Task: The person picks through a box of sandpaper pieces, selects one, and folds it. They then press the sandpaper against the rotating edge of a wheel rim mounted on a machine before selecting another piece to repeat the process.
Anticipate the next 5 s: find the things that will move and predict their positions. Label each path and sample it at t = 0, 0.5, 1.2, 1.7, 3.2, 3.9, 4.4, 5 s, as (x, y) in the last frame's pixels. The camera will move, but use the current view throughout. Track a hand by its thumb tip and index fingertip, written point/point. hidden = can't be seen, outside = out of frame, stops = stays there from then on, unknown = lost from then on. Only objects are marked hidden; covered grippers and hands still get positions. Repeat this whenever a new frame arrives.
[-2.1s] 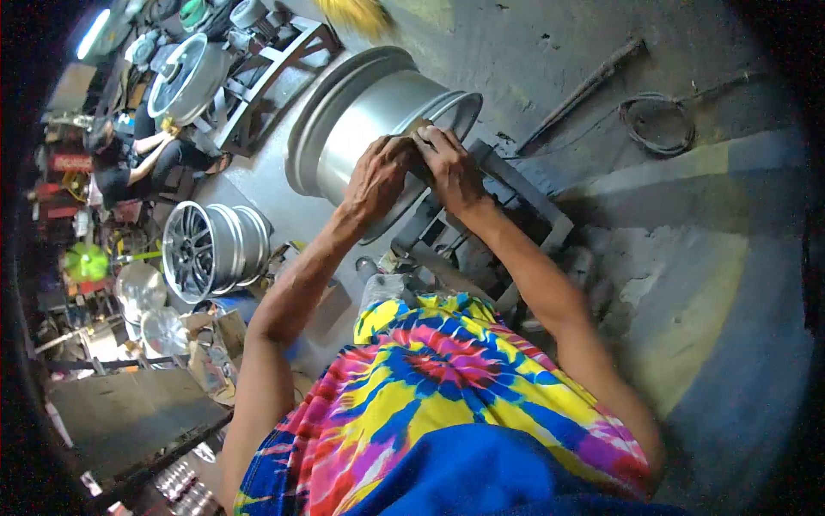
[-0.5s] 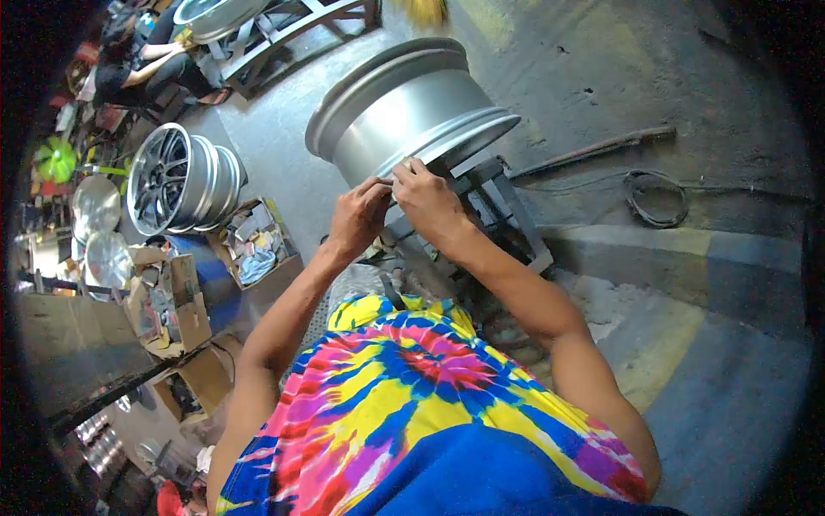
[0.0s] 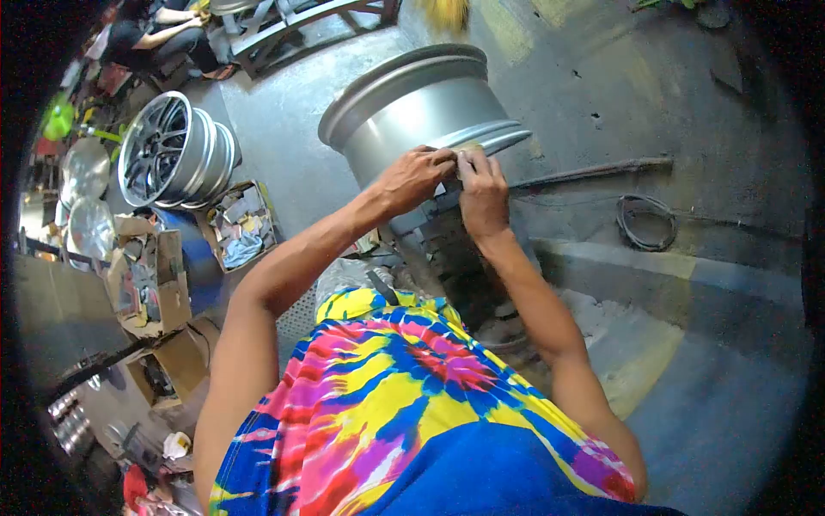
folded gray sandpaper piece: (462, 155) (477, 147) (400, 241) (402, 232) (408, 224) (403, 216) (399, 216) (398, 221)
left hand: (440, 177)/(453, 166) (456, 161)/(467, 156) (386, 247)/(381, 245) (380, 233)/(383, 239) (384, 221)/(389, 222) (379, 218)/(384, 222) (377, 214)/(380, 212) (379, 214)/(394, 214)
right hand: (468, 175)/(462, 154) (483, 163)/(480, 142) (408, 248)/(410, 236) (426, 222)/(419, 224) (411, 215)/(411, 210) (421, 211)/(425, 212) (416, 215)/(422, 198) (410, 231)/(410, 195)

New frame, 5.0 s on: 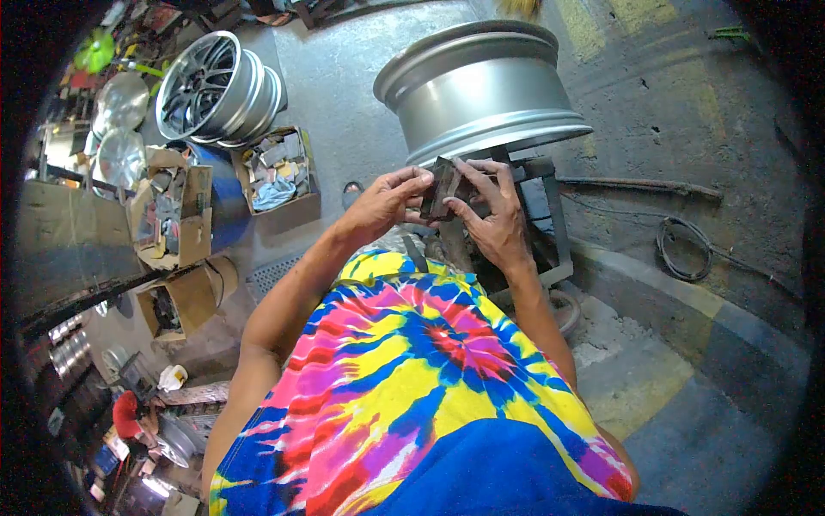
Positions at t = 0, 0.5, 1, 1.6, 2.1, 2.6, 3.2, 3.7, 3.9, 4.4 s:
folded gray sandpaper piece: (443, 188) (439, 190) (435, 183) (430, 199) (438, 195) (420, 201) (367, 201) (340, 199) (345, 202) (345, 203)
left hand: (425, 178)/(439, 180) (423, 167)/(455, 178) (415, 159)/(448, 171) (428, 190)/(450, 187) (435, 202)/(450, 180) (425, 204)/(437, 189) (373, 206)/(377, 207) (345, 206)/(348, 198) (352, 208)/(354, 199) (354, 212)/(355, 199)
right hand: (454, 201)/(460, 163) (452, 205)/(456, 166) (467, 208)/(471, 196) (455, 197)/(456, 179) (459, 189)/(458, 177) (444, 200)/(441, 178) (433, 250)/(425, 242) (419, 265)/(412, 259) (414, 251)/(414, 245) (404, 231)/(406, 224)

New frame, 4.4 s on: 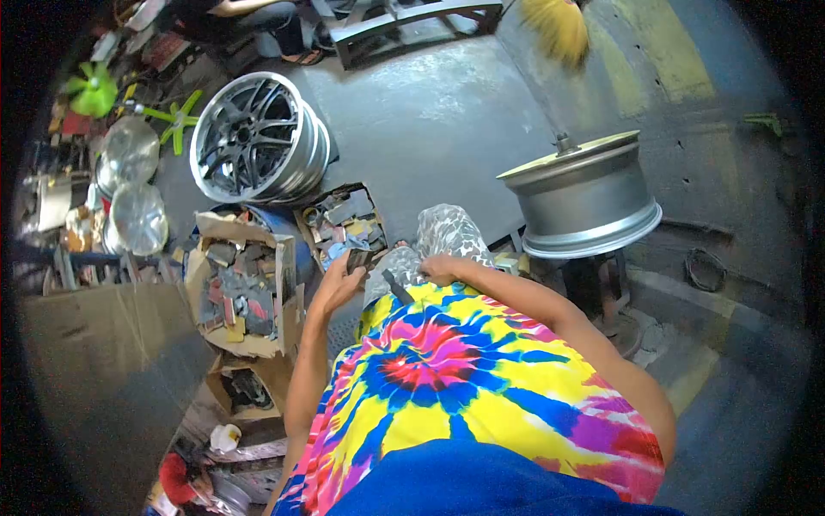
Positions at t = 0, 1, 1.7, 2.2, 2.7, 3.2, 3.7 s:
folded gray sandpaper piece: (357, 261) (462, 142) (517, 240) (510, 256) (517, 262) (513, 290) (555, 317)
left hand: (365, 267)/(366, 257) (460, 149)/(458, 139) (617, 215)/(619, 213) (758, 111)/(747, 103) (737, 93)/(728, 87) unknown
right hand: (425, 283)/(428, 277) (455, 194)/(465, 178) (509, 254)/(524, 256) (506, 266)/(522, 270) (504, 271)/(520, 272) (509, 300)/(524, 301) (544, 320)/(555, 328)

